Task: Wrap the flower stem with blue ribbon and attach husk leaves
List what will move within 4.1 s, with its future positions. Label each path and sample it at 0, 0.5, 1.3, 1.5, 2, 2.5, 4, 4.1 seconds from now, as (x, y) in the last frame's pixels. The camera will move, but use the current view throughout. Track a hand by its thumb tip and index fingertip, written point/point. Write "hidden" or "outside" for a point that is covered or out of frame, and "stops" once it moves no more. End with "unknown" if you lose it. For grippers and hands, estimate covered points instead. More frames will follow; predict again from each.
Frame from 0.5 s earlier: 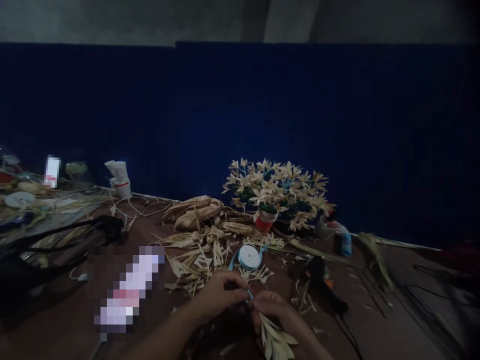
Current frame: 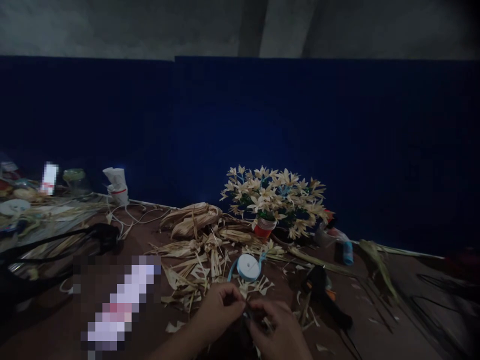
husk flower stem wrapped in blue ribbon: (253, 334) (269, 356) (262, 339) (262, 340) (269, 347) (256, 346) (265, 348) (265, 349)
right hand: (252, 317)/(249, 311) (253, 322)/(252, 332) (256, 310)/(251, 309) (257, 310)/(251, 307) (254, 313)/(250, 325) (254, 314)/(248, 311) stops

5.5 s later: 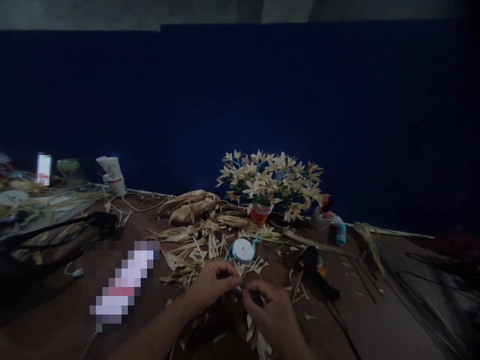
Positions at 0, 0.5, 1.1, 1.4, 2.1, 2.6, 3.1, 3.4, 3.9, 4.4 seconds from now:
husk flower stem wrapped in blue ribbon: (253, 325) (255, 321) (256, 322) (256, 327) (256, 322) (257, 317) (254, 304) (253, 306) (255, 307) (254, 314)
left hand: (241, 279)/(238, 281) (240, 285)/(239, 280) (238, 283)/(236, 283) (238, 282)/(237, 281) (238, 280)/(237, 279) (236, 278)/(234, 280) (232, 270)/(228, 271) (232, 270)/(228, 272) (233, 274)/(230, 276) (236, 278)/(232, 281)
right hand: (245, 291)/(243, 298) (244, 287)/(242, 297) (242, 292)/(241, 300) (244, 292)/(242, 296) (244, 293)/(241, 294) (250, 275)/(245, 282) (255, 234)/(255, 238) (250, 249)/(248, 240) (239, 278)/(238, 267) (241, 287)/(238, 276)

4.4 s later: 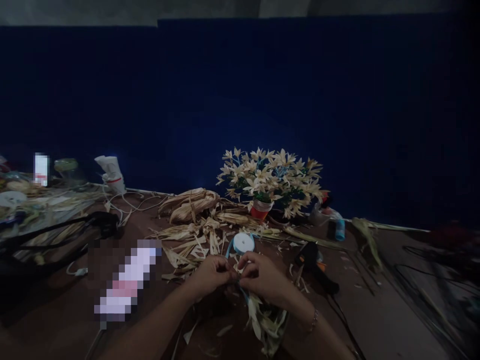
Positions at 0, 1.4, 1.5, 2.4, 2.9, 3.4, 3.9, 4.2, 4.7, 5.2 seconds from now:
left hand: (239, 274)/(235, 277) (234, 262)/(231, 266) (234, 260)/(231, 265) (234, 268)/(232, 270) (237, 267)/(234, 264) (236, 266)/(230, 265) (236, 266)/(233, 265) (238, 272)/(233, 273) (234, 264)/(232, 266) (236, 264)/(232, 266)
right hand: (244, 283)/(240, 272) (241, 271)/(236, 270) (240, 271)/(236, 270) (237, 277)/(234, 280) (243, 269)/(239, 270) (244, 267)/(239, 268) (241, 270)/(239, 270) (243, 280)/(240, 284) (243, 271)/(238, 272) (242, 271)/(238, 273)

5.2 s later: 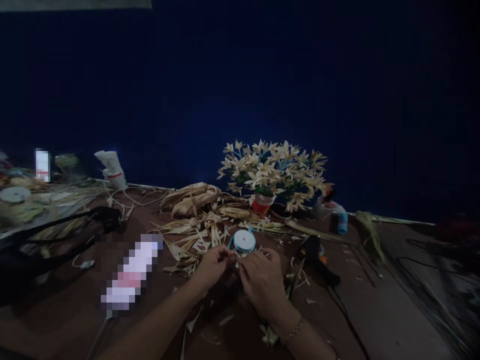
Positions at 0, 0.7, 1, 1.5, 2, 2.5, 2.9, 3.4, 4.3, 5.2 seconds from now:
right hand: (243, 264)/(239, 266) (243, 261)/(240, 263) (244, 261)/(239, 261) (244, 261)/(240, 261) (245, 261)/(241, 261) (242, 273)/(238, 277) (244, 266)/(238, 266) (244, 271)/(242, 277) (242, 273)/(242, 278) (245, 264)/(241, 264)

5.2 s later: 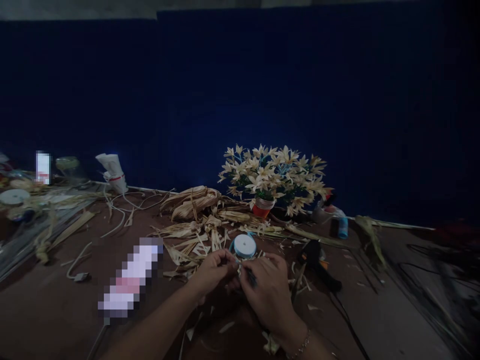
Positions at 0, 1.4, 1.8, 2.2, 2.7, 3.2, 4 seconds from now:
right hand: (246, 269)/(242, 269) (247, 268)/(242, 270) (247, 267)/(243, 269) (244, 268)/(241, 271) (241, 276)/(239, 275) (243, 278)/(244, 282) (242, 272)/(242, 279)

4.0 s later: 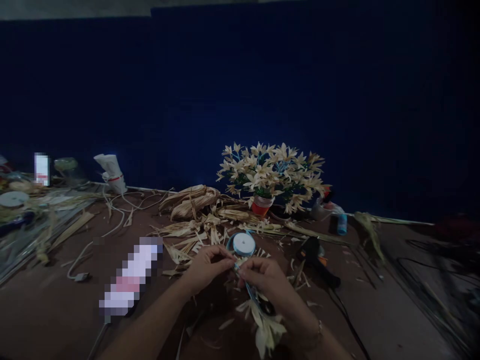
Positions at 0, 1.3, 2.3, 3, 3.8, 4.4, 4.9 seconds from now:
husk flower stem wrapped in blue ribbon: (258, 311) (257, 311) (256, 309) (255, 311) (246, 302) (241, 308) (251, 311)
right hand: (241, 270)/(241, 277) (241, 274)/(240, 279) (237, 272)/(238, 274) (237, 272)/(237, 277) (244, 261)/(241, 267) (246, 261)/(241, 253) (241, 267)/(238, 265)

